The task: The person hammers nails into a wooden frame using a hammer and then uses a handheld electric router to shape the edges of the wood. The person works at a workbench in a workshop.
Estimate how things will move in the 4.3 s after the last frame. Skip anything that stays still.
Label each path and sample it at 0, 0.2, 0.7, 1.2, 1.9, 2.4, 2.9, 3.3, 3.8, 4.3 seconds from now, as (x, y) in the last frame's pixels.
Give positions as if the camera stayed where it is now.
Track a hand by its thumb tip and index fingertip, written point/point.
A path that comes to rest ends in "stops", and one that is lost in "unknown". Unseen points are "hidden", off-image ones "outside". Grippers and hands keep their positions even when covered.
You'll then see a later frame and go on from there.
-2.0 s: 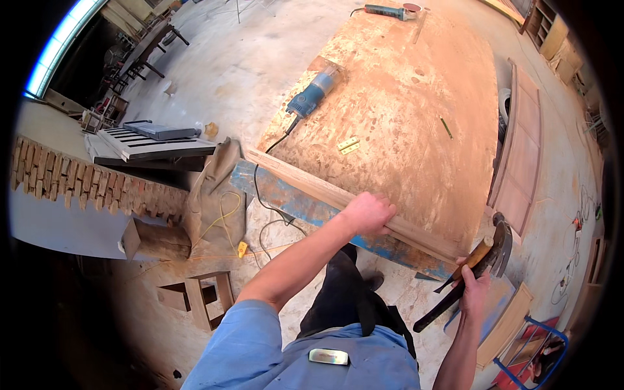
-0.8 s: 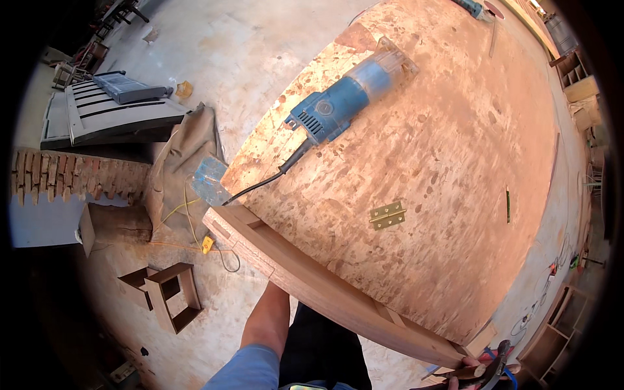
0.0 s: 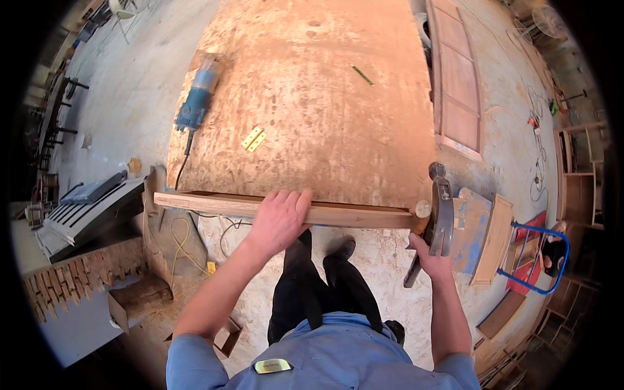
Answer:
wooden frame door panel: (297, 212) (309, 210) (325, 206) (327, 206) (318, 210) stops
claw hammer: (434, 229) (467, 250) (474, 268) (471, 253) (459, 243) (457, 293) (427, 306) (423, 304) (434, 299) (486, 252)
wooden-handled chisel: (419, 220) (451, 240) (461, 261) (457, 247) (410, 234) (347, 182) (351, 187) (351, 187) (350, 189) (361, 183)
left hand: (309, 220)/(307, 198) (304, 220)/(296, 205) (292, 216)/(286, 200) (294, 218)/(296, 190) (393, 265)/(398, 254) (389, 205)/(389, 203) (388, 208)/(388, 206) (388, 208)/(388, 208) (389, 209)/(388, 211) (396, 210)/(392, 206)
right hand: (411, 237)/(420, 226) (441, 252)/(444, 236) (451, 269)/(452, 260) (447, 255)/(447, 245) (432, 262)/(439, 245) (444, 299)/(447, 298) (417, 309)/(420, 310) (414, 307)/(418, 307) (426, 302)/(429, 300) (479, 280)/(496, 251)

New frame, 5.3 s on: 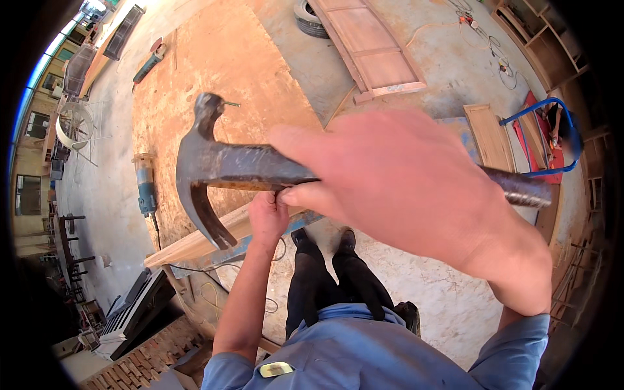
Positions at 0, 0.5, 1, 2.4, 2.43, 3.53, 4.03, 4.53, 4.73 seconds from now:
claw hammer: (302, 171) (419, 215) (417, 241) (410, 241) (410, 242) (409, 241) (409, 239) (409, 232) (408, 233)
wooden-handled chisel: (232, 175) (228, 167) (249, 183) stops
left hand: (288, 192)/(284, 188) (275, 173)/(274, 168) (296, 186)/(291, 175) (299, 183)/(295, 179) (299, 183)/(295, 179) stops
right hand: (322, 199)/(314, 153) (417, 229)/(419, 207) (416, 254)/(417, 237) (409, 252)/(410, 236) (409, 252)/(410, 236) (408, 251)/(408, 235) (407, 249)/(408, 233) (406, 242)/(408, 229) (405, 242)/(408, 229)

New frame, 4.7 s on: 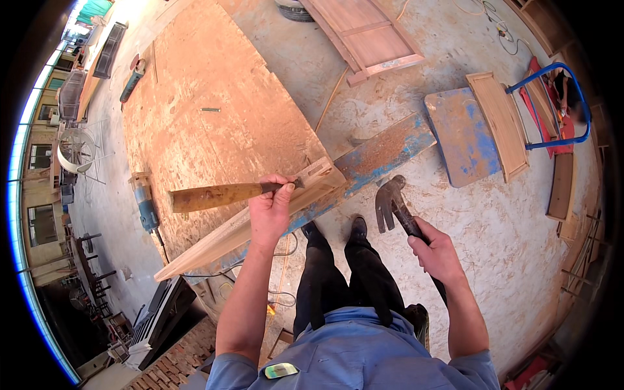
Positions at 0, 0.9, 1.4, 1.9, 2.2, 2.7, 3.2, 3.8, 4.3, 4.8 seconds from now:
claw hammer: (413, 229) (379, 180) (300, 178) (249, 131) (288, 159) (329, 168) (415, 228) (409, 238) stops
wooden-handled chisel: (236, 194) (245, 177) (242, 173) (240, 168) (246, 172) (250, 177) (211, 172) (216, 169) stops
left hand: (290, 186)/(286, 181) (298, 178)/(294, 178) (296, 184)/(297, 176) (295, 183)/(297, 178) (297, 184)/(297, 180) (293, 181)/(293, 180) (260, 179)/(260, 179) (266, 183)/(263, 182) stops
right hand: (410, 240)/(413, 223) (396, 221)/(396, 168) (323, 212)/(306, 152) (269, 194)/(247, 113) (303, 195)/(316, 148) (358, 206)/(357, 157) (414, 245)/(415, 225) (409, 254)/(410, 233) stops

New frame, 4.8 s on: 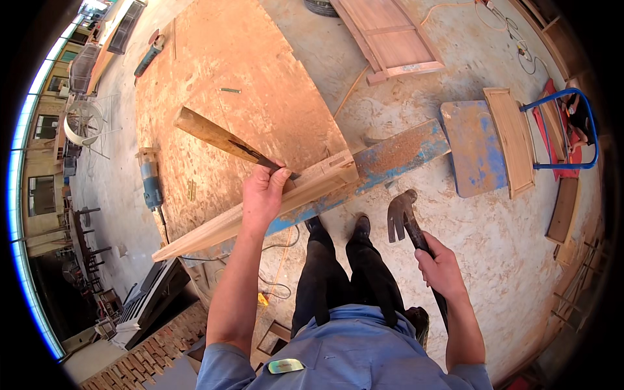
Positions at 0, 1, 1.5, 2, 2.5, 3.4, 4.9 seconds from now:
claw hammer: (417, 239) (410, 187) (280, 137) (307, 106) (409, 152) (331, 126) (392, 127)
wooden-handled chisel: (235, 146) (252, 128) (261, 145) (252, 133) (253, 125) (264, 132) (263, 115)
left hand: (287, 170)/(282, 168) (295, 168)/(290, 163) (298, 170)/(294, 166) (295, 170)/(291, 167) (300, 162)/(296, 160) (303, 163)/(299, 161) (308, 157)/(305, 156)
right hand: (416, 254)/(418, 235) (413, 214)/(417, 181) (290, 159)/(295, 114) (351, 149)/(340, 95) (423, 195)/(427, 144) (361, 174)/(355, 113) (410, 174)/(415, 118)

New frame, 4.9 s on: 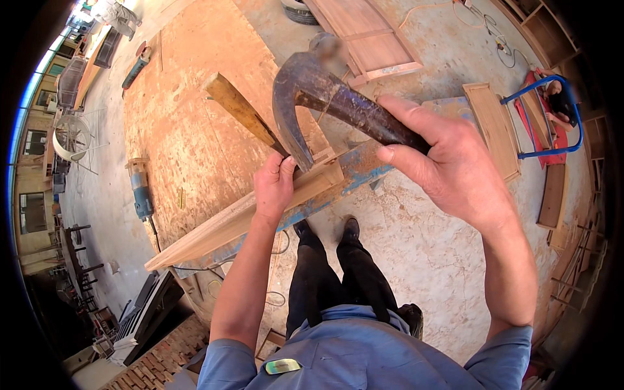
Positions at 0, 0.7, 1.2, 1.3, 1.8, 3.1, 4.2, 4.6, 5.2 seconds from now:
wooden frame door panel: (244, 217) (244, 217) (244, 217) (244, 217) (244, 217) (244, 217) (245, 238) (229, 238) (228, 224)
claw hammer: (366, 115) (368, 116) (335, 99) (319, 96) (279, 76) (255, 85) (247, 94) stops
wooden-handled chisel: (249, 119) (248, 120) (263, 127) (260, 124) (267, 124) (204, 140) (188, 148) stops
blue handheld electric router: (139, 190) (139, 190) (139, 190) (139, 190) (139, 190) (139, 190) (137, 199) (120, 266) (186, 298)
left hand: (293, 157)/(290, 156) (294, 157)/(291, 153) (299, 159)/(294, 157) (298, 160)/(293, 157) (303, 162)/(296, 164) (228, 152)/(233, 159) (147, 213)/(138, 208) (137, 277)/(127, 280) (213, 300)/(219, 289)
right hand: (386, 156)/(387, 106) (385, 156)/(386, 108) (370, 147)/(364, 93) (359, 142)/(351, 88) (328, 113)/(322, 64) (281, 95)/(290, 97) (277, 219)/(265, 197) (274, 215)/(261, 195) (209, 294)/(189, 290)

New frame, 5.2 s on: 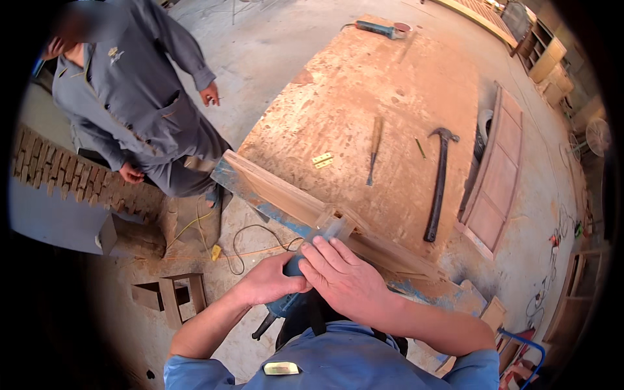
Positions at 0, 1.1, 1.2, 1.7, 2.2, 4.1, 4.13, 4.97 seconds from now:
blue handheld electric router: (304, 268) (427, 267) (431, 274) (405, 260) (382, 270) (240, 282) (237, 277) (226, 142)
left hand: (309, 284)/(305, 272) (414, 284)/(409, 229) (418, 280)/(408, 218) (416, 259)/(397, 214) (373, 259)/(388, 231) (228, 231)/(239, 221) (226, 226)/(234, 219) (218, 151)/(221, 148)
right hand: (320, 282)/(308, 262) (404, 300)/(411, 254) (404, 300)/(408, 255) (381, 288)/(385, 247) (367, 297)/(384, 241) (228, 303)/(258, 274) (226, 297)/(256, 268) (220, 155)/(236, 145)

